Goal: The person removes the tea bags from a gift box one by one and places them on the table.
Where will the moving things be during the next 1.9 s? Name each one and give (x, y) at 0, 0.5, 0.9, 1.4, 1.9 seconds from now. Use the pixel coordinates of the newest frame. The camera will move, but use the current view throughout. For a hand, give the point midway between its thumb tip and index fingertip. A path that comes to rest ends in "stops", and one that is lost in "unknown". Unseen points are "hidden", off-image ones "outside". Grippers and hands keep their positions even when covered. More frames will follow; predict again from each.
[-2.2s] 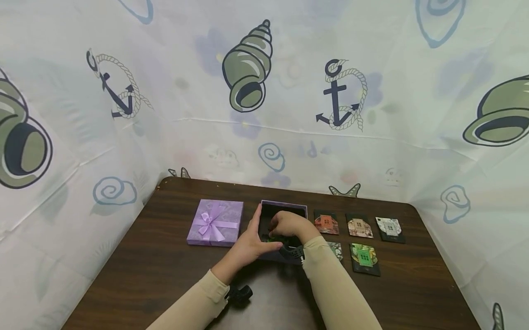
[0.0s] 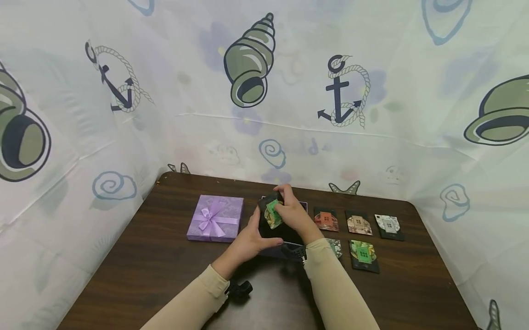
green and black tea bag: (272, 213) (275, 214) (299, 228) (330, 242) (400, 252)
right hand: (267, 196) (269, 206) (299, 226) (327, 248) (399, 250)

